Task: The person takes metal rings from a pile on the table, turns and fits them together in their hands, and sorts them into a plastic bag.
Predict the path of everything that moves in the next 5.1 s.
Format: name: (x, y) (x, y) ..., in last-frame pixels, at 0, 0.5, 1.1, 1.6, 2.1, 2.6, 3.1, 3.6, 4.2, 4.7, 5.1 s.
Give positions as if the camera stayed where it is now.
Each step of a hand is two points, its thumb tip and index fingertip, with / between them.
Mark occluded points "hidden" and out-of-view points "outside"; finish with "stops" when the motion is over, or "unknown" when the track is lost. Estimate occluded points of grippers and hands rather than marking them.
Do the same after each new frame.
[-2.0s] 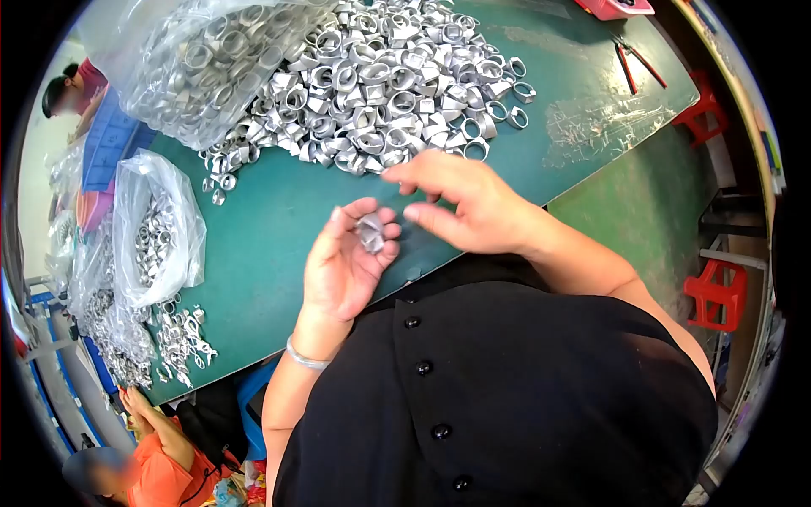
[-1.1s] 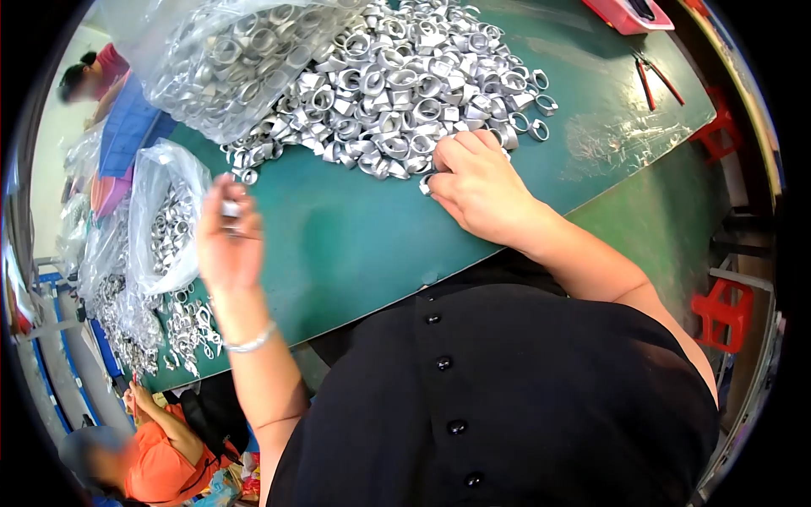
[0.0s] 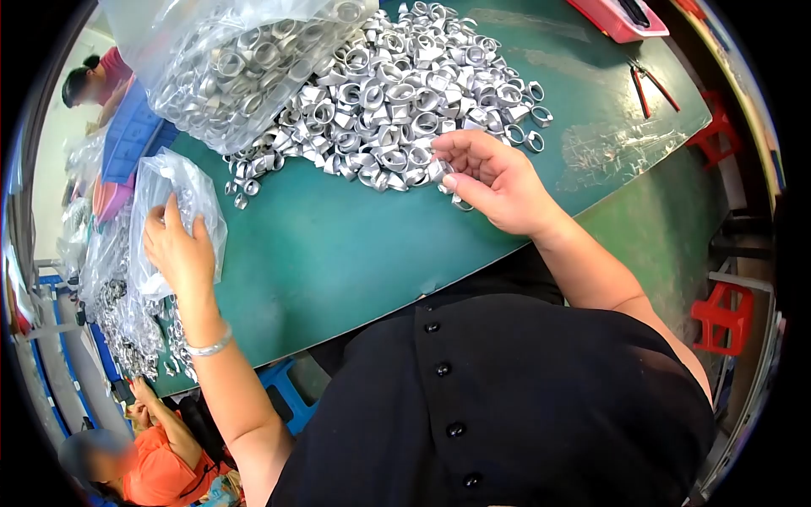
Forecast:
silver metal ring: (440, 171) (436, 182) (415, 212) (395, 208) (410, 197) (356, 259) (348, 253) (339, 248) (349, 249) (358, 250) (387, 267)
silver metal ring: hidden (361, 164) (378, 228) (365, 226) (374, 224) hidden hidden hidden (357, 269) (359, 272) (367, 268)
silver metal ring: hidden hidden (346, 193) (346, 193) (346, 193) (346, 193) (346, 198) (357, 229) (363, 228) (356, 227) hidden
silver metal ring: hidden hidden hidden hidden hidden hidden hidden (392, 216) (399, 218) (393, 207) (379, 252)
left hand: (191, 214)/(177, 197) (374, 200)/(377, 178) (383, 240)/(366, 215) (365, 223)/(372, 205) (368, 226)/(382, 202) (342, 215)/(358, 226) (352, 205)/(339, 191) (375, 237)/(363, 211) (360, 223)/(379, 219) (335, 213)/(378, 219) (349, 222)/(386, 231)
right hand: (449, 180)/(437, 149) (447, 196)/(431, 166) (424, 229)/(405, 187) (412, 213)/(389, 188) (429, 185)/(405, 181) (409, 199)/(399, 185) (408, 201)/(403, 193) (402, 216)/(391, 206) (398, 213)/(386, 205) (401, 208)/(390, 213) (397, 243)/(383, 224)

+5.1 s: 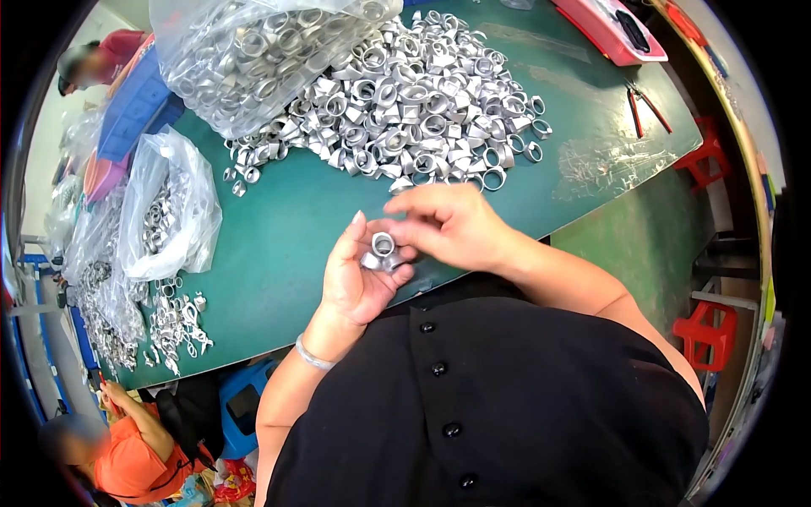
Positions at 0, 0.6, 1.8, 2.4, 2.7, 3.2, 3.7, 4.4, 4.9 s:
silver metal ring: hidden (374, 170) (375, 198) (366, 213) (357, 220) (351, 225) hidden hidden hidden
silver metal ring: hidden (402, 185) (396, 195) (391, 206) (391, 211) (355, 248) hidden hidden hidden
silver metal ring: hidden hidden hidden (375, 192) (375, 192) (375, 192) (375, 192) (383, 193) (392, 230)
silver metal ring: hidden hidden hidden hidden hidden hidden (467, 201) (454, 207) (413, 221)
left hand: (355, 213)/(391, 224) (366, 181)/(367, 163) (376, 220)/(371, 204) (346, 209)/(363, 217) (335, 219)/(364, 200) (331, 216)/(355, 208) (160, 200)/(151, 194) (388, 204)/(378, 185) (397, 247)/(385, 212)
right hand: (402, 235)/(390, 216) (413, 193)/(412, 184) (402, 211)/(387, 202) (401, 223)/(389, 203) (405, 224)/(406, 207) (401, 243)/(391, 217) (474, 177)/(471, 166) (459, 222)/(461, 200) (421, 236)/(411, 205)

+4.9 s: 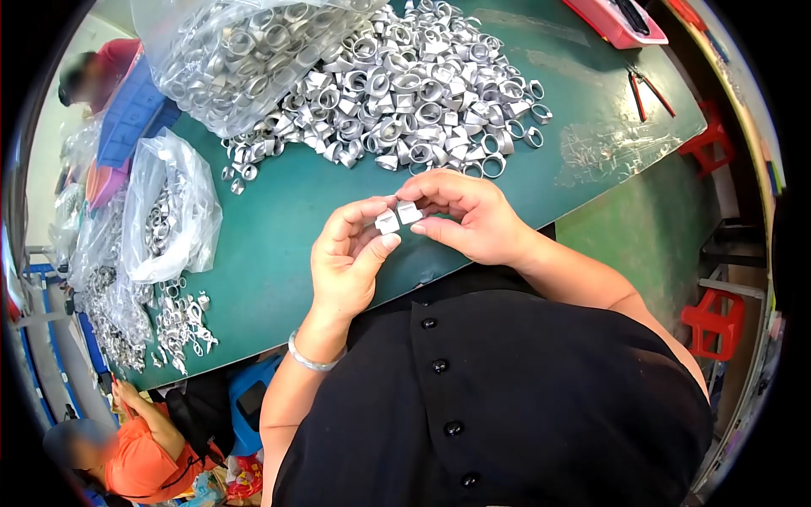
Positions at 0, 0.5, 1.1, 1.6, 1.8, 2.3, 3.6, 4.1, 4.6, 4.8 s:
silver metal ring: (387, 222) (369, 212) (375, 220) (377, 236) hidden hidden hidden hidden hidden hidden
silver metal ring: (408, 212) (420, 193) (415, 206) (388, 240) hidden hidden hidden hidden hidden hidden
silver metal ring: (388, 162) (388, 162) (388, 162) (388, 162) (388, 162) (375, 170) (366, 203) (372, 205) (385, 212) (270, 209)
silver metal ring: hidden hidden hidden hidden (417, 169) (409, 163) (419, 189) (416, 194) (407, 204) (399, 220)
left hand: (393, 239)/(380, 204) (348, 209)/(374, 192) (396, 234)/(376, 191) (370, 201)/(392, 209) (376, 173)/(368, 158) (384, 188)/(372, 181) (371, 213)/(375, 183) (372, 211)/(385, 181) (363, 199)/(396, 185) (381, 205)/(406, 195)
right hand: (418, 226)/(406, 196) (442, 184)/(407, 177) (421, 226)/(405, 170) (429, 195)/(420, 175) (427, 169)/(418, 151) (421, 172)/(408, 154) (428, 204)/(408, 172) (418, 214)/(405, 169) (413, 216)/(392, 169) (402, 232)/(378, 186)

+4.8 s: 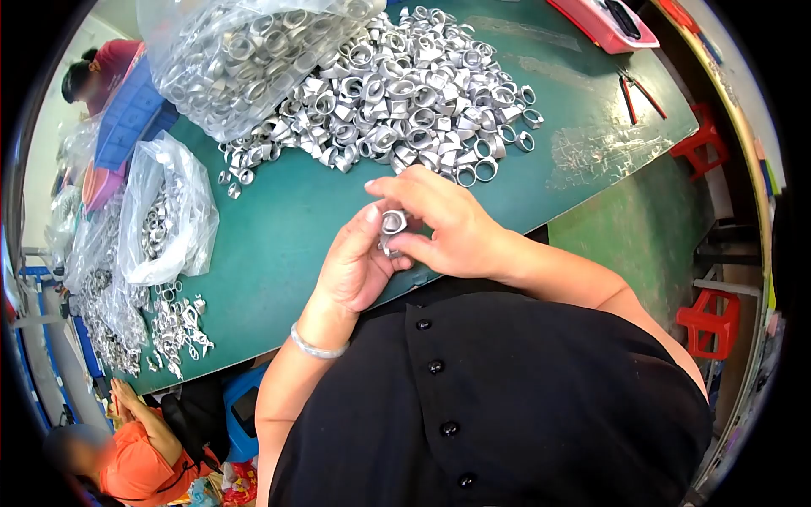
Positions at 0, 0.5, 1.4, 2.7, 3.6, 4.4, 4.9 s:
silver metal ring: (267, 211) (115, 216) (134, 212) hidden hidden hidden hidden
silver metal ring: (394, 222) (121, 231) (151, 218) hidden hidden hidden hidden
silver metal ring: hidden hidden hidden hidden (422, 188) (396, 207) (389, 202)
silver metal ring: hidden hidden hidden (464, 160) (449, 186) (418, 207) (419, 202)
left hand: (376, 207)/(401, 198) (103, 214)/(111, 199) (121, 220)/(139, 195) (149, 196)/(132, 184) (417, 203)/(417, 196) (412, 224)/(407, 204) (376, 201)/(396, 182)
right hand: (397, 234)/(373, 189) (475, 158)/(472, 141) (463, 161)/(457, 148) (474, 163)/(469, 153) (468, 188)/(463, 188) (434, 218)/(430, 216) (429, 217)/(421, 188)

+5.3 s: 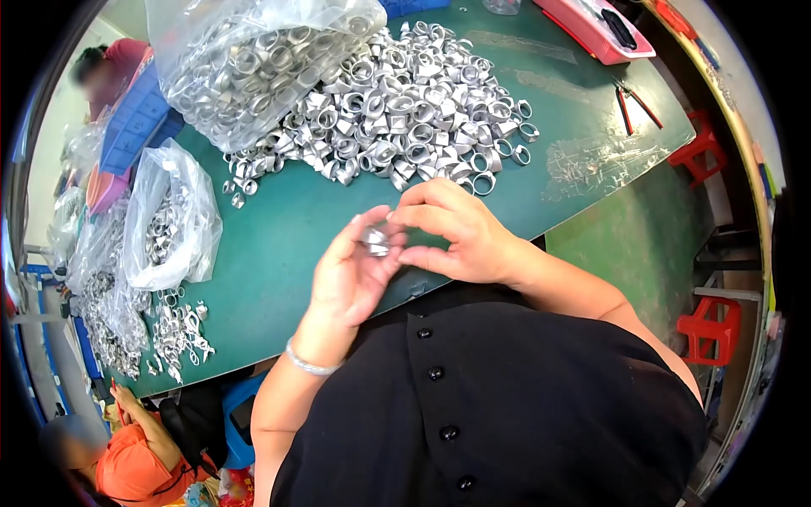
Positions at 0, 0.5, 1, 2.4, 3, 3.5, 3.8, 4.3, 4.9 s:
silver metal ring: hidden hidden (340, 183) (377, 220) (198, 211) hidden hidden hidden hidden
silver metal ring: hidden hidden hidden (384, 210) (198, 201) hidden hidden hidden hidden
silver metal ring: hidden hidden hidden hidden hidden hidden (381, 156) (359, 182) (359, 200)
silver metal ring: hidden hidden hidden hidden hidden (412, 152) (426, 149) (404, 171) (400, 185)
left hand: (356, 215)/(382, 208) (155, 197)/(128, 188) (343, 189)/(337, 176) (361, 212)/(375, 192) (179, 204)/(193, 188) (351, 168)/(350, 149) (381, 157)/(376, 157) (368, 189)/(375, 185) (350, 202)/(362, 168)
right hand: (413, 248)/(399, 218) (416, 191)/(416, 173) (413, 193)/(408, 185) (397, 209)/(381, 193) (404, 160)/(399, 143) (401, 165)/(402, 145) (418, 170)/(419, 153) (405, 183)/(396, 175) (407, 201)/(400, 173)

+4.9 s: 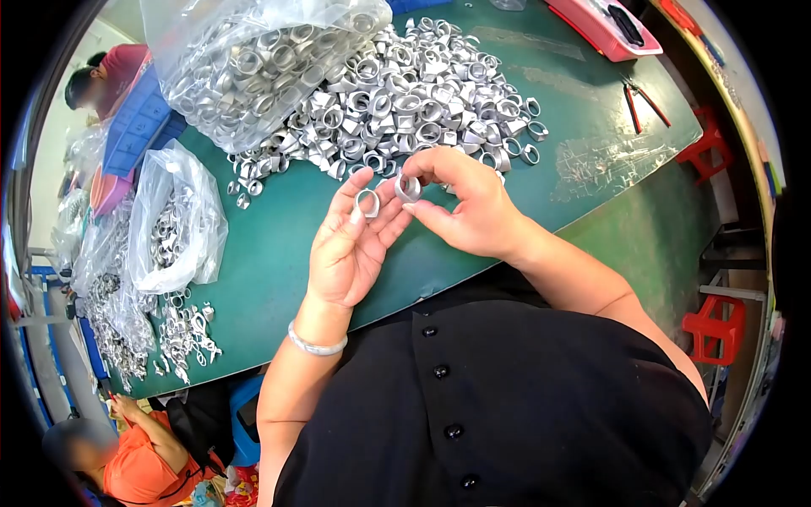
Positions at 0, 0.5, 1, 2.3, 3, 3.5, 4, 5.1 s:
silver metal ring: (366, 203) (255, 206) hidden hidden hidden hidden hidden hidden
silver metal ring: (408, 188) (256, 219) hidden hidden hidden hidden hidden hidden
silver metal ring: hidden (385, 189) (385, 189) (388, 224) (383, 224) (367, 233) hidden hidden
silver metal ring: hidden hidden hidden (401, 205) (397, 204) (377, 214) hidden hidden
silver metal ring: hidden hidden (359, 175) (359, 175) (359, 175) (359, 175) (359, 175) (378, 202)
left hand: (358, 206)/(369, 170) (228, 201)/(249, 184) (328, 199)/(320, 183) (383, 220)/(377, 183) (377, 229)/(393, 195) (341, 208)/(380, 194) (175, 206)/(156, 194) (374, 211)/(381, 198)
right hand: (415, 205)/(408, 176) (426, 181)/(423, 160) (427, 174)/(421, 166) (413, 223)/(402, 220) (412, 218)/(408, 212) (418, 204)/(413, 197) (423, 186)/(418, 182) (407, 214)/(396, 205)

